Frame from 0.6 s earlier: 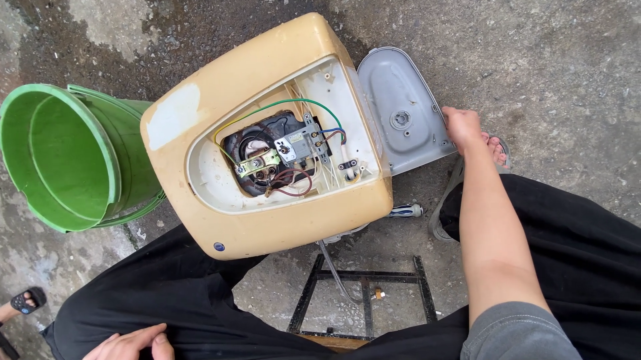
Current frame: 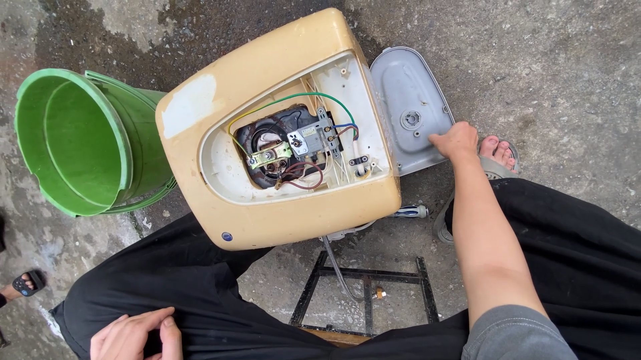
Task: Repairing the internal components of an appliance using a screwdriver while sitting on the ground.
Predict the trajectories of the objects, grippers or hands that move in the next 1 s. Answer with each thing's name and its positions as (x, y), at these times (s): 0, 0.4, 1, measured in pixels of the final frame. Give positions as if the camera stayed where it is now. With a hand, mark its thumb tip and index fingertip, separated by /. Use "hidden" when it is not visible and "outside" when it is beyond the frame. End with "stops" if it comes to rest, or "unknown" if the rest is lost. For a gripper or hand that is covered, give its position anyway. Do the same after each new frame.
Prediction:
right hand: (431, 138)/(447, 142) (473, 120)/(476, 116) (451, 144)/(465, 162)

